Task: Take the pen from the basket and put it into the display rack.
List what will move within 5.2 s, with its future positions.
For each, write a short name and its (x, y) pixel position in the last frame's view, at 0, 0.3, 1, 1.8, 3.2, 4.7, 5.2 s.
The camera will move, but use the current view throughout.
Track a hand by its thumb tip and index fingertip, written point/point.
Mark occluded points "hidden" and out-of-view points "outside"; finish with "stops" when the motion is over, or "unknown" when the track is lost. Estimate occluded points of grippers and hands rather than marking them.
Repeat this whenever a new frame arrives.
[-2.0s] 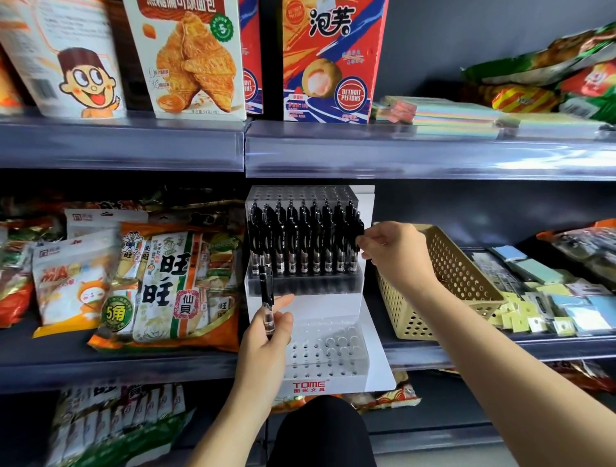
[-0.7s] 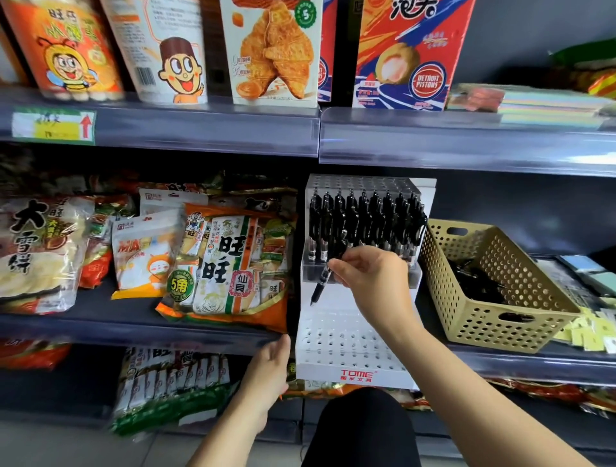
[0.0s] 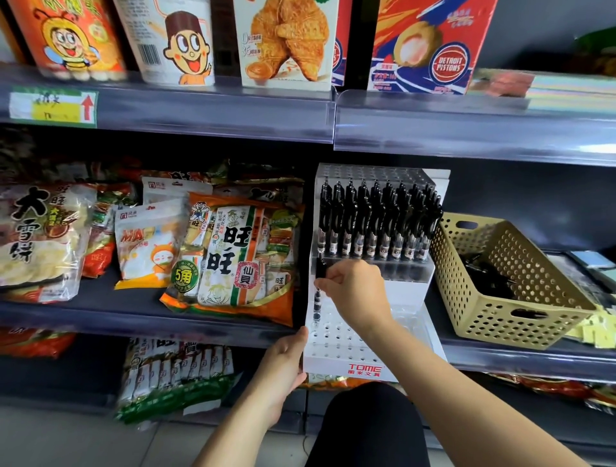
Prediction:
white tiered pen display rack: (371, 274) (371, 275) (372, 275) (375, 255) (381, 250) stops
tan perforated plastic basket: (503, 283) (503, 283) (503, 283) (503, 283) (504, 281) (534, 329) (527, 332)
black gel pen: (319, 289) (318, 291) (317, 293) (327, 267) stops
bunch of black gel pens: hidden hidden hidden hidden hidden (562, 360) (535, 366)
left hand: (306, 327)/(316, 336) (306, 326)/(316, 336) (306, 326)/(311, 333) (319, 293)/(316, 300) (424, 288)/(421, 275) (486, 309)/(472, 292) (478, 315)/(469, 292)
right hand: (316, 276)/(326, 289) (317, 278)/(325, 289) (318, 286)/(326, 292) (411, 296)/(410, 318) (500, 302)/(500, 280) (559, 442)/(533, 404) (513, 400)/(531, 413)

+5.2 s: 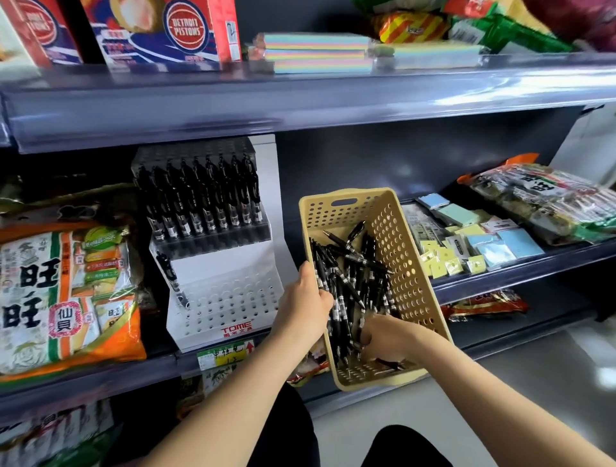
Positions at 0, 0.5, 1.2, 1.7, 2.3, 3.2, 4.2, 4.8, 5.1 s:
tan perforated plastic basket: (369, 287) (375, 290) (373, 284) (375, 283) (362, 264) (341, 241) stops
bunch of black gel pens: (375, 318) (383, 301) (359, 314) (358, 323) (416, 238) (391, 247) (305, 301) (285, 302) (282, 293)
left hand: (321, 286)/(313, 265) (327, 287)/(319, 268) (324, 285)/(316, 274) (326, 281)/(315, 261) (320, 248)/(313, 238) (314, 225)/(310, 218) (259, 249)/(281, 250) (192, 283)/(202, 291) (201, 324)/(214, 308)
right hand: (366, 353)/(377, 361) (372, 301)/(377, 298) (328, 324)/(343, 325) (331, 316)/(331, 316) (393, 220)/(405, 228) (365, 240)/(372, 243) (276, 289)/(269, 293) (260, 281)/(257, 289) (261, 275)/(267, 282)

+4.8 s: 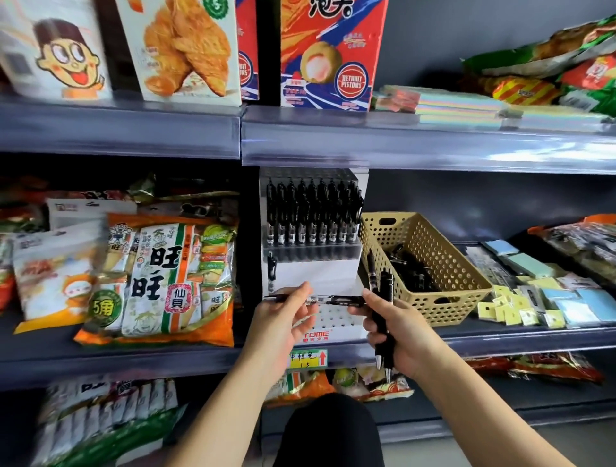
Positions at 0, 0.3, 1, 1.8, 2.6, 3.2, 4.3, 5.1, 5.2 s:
bunch of black gel pens: (384, 318) (380, 309) (343, 303) (293, 337) (289, 338) (273, 334) (205, 320) (218, 328) (221, 329)
black gel pen: hidden hidden hidden hidden hidden (307, 315) (279, 263) (275, 275) (275, 275)
left hand: (310, 286)/(313, 294) (313, 323)/(321, 311) (296, 331)/(296, 314) (273, 305)/(281, 323) (316, 336)/(310, 325) (304, 335)/(285, 320) (231, 327)/(230, 337) (246, 329)/(239, 322) (253, 330)/(242, 324)
right hand: (361, 294)/(356, 302) (359, 290)/(365, 297) (312, 289)/(329, 298) (274, 333)/(278, 346) (288, 306)/(277, 319) (293, 305)/(297, 311) (286, 254)/(294, 265) (277, 269)/(280, 276) (256, 290)/(264, 299)

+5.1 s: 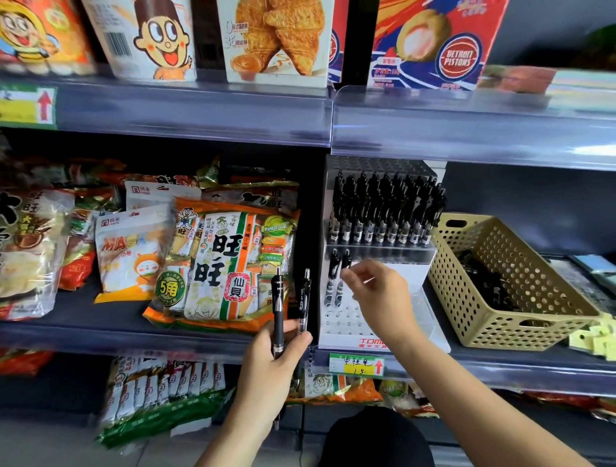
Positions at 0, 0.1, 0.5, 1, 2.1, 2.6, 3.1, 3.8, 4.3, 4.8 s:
bunch of black gel pens: (281, 325) (284, 326) (296, 325) (286, 325) (290, 328) (316, 346) (317, 345) hidden hidden hidden
black gel pen: (304, 306) (311, 307) (333, 309) (368, 253) (353, 277) stops
black gel pen: hidden hidden hidden hidden (297, 303) (331, 317) (353, 312) (373, 256) (365, 276) (367, 276)
black gel pen: hidden hidden hidden hidden hidden hidden hidden (278, 332) (284, 342) (287, 340)
left hand: (309, 330)/(302, 321) (317, 332)/(306, 324) (331, 342)/(320, 336) (310, 329)/(310, 332) (304, 323)/(318, 317) (336, 336)/(335, 368) (338, 338)/(348, 345) (292, 321)/(309, 334) (285, 314)/(304, 333) (288, 313)/(305, 332)
right hand: (343, 268)/(345, 277) (323, 290)/(330, 300) (334, 312)/(335, 321) (377, 245)/(376, 254) (362, 275)/(360, 274) (341, 319)/(329, 317) (350, 322)/(354, 325) (377, 247)/(379, 249) (367, 266)/(370, 270) (371, 267)/(374, 273)

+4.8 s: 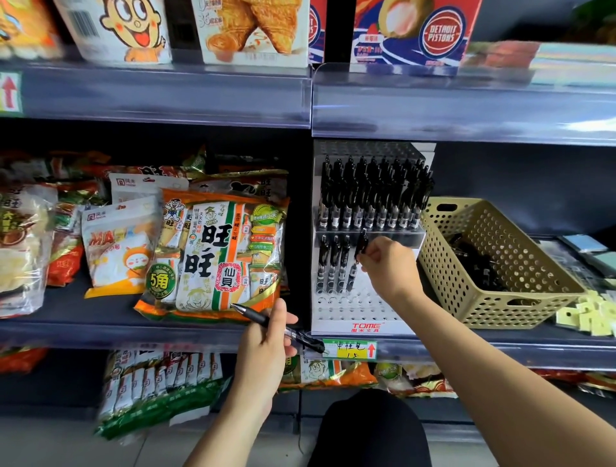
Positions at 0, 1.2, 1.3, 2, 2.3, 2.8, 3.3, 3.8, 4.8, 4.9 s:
tan perforated plastic basket: (495, 266) (495, 266) (495, 266) (495, 266) (495, 266) (495, 266) (495, 266) (506, 269) (542, 306) (544, 306)
black gel pen: (278, 327) (338, 348) (342, 343) (379, 240) (367, 261) (366, 266) stops
left hand: (278, 300)/(296, 319) (370, 344)/(361, 339) (370, 342)/(366, 336) (326, 308)/(323, 290) (319, 311)/(320, 303) (318, 309)/(322, 297) (325, 313)/(325, 290) (463, 295)/(454, 291) (484, 317)/(470, 301) (485, 317)/(469, 301)
right hand: (361, 252)/(364, 258) (352, 314)/(341, 321) (355, 314)/(346, 321) (379, 226)/(384, 236) (366, 247)/(375, 260) (366, 256)/(372, 266) (481, 252)/(478, 255) (532, 294)/(516, 295) (515, 332)/(529, 338) (503, 335)/(535, 327)

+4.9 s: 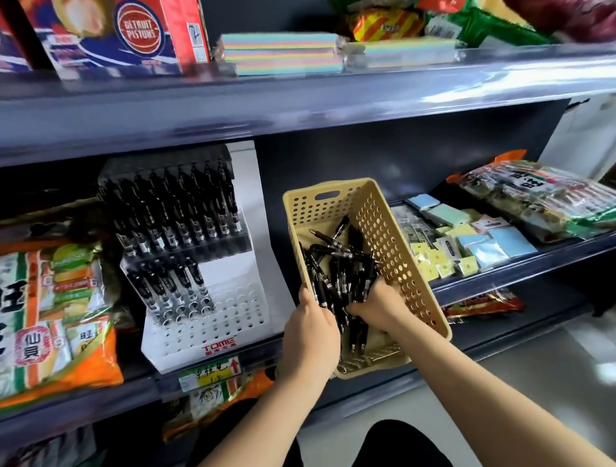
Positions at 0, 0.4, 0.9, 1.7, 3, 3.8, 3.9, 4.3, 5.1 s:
tan perforated plastic basket: (359, 275) (360, 277) (360, 278) (340, 276) (324, 251) stops
bunch of black gel pens: (359, 299) (359, 301) (359, 301) (376, 248) (367, 251) (255, 328) (242, 332) (220, 361) (131, 351)
black gel pen: hidden hidden hidden hidden hidden hidden hidden (222, 313) (215, 346)
left hand: (317, 300)/(307, 288) (319, 303)/(306, 286) (320, 305)/(304, 284) (311, 279)/(304, 279) (315, 241)/(294, 220) (230, 301)/(284, 314) (201, 309)/(268, 305) (196, 318)/(234, 312) (177, 306)/(161, 342)
right hand: (347, 309)/(376, 291) (349, 313)/(385, 272) (345, 319)/(378, 293) (360, 240)/(363, 244) (345, 240)/(348, 241) (244, 330)/(247, 323) (229, 335)/(237, 320) (198, 338)/(198, 329) (193, 371)/(196, 363)

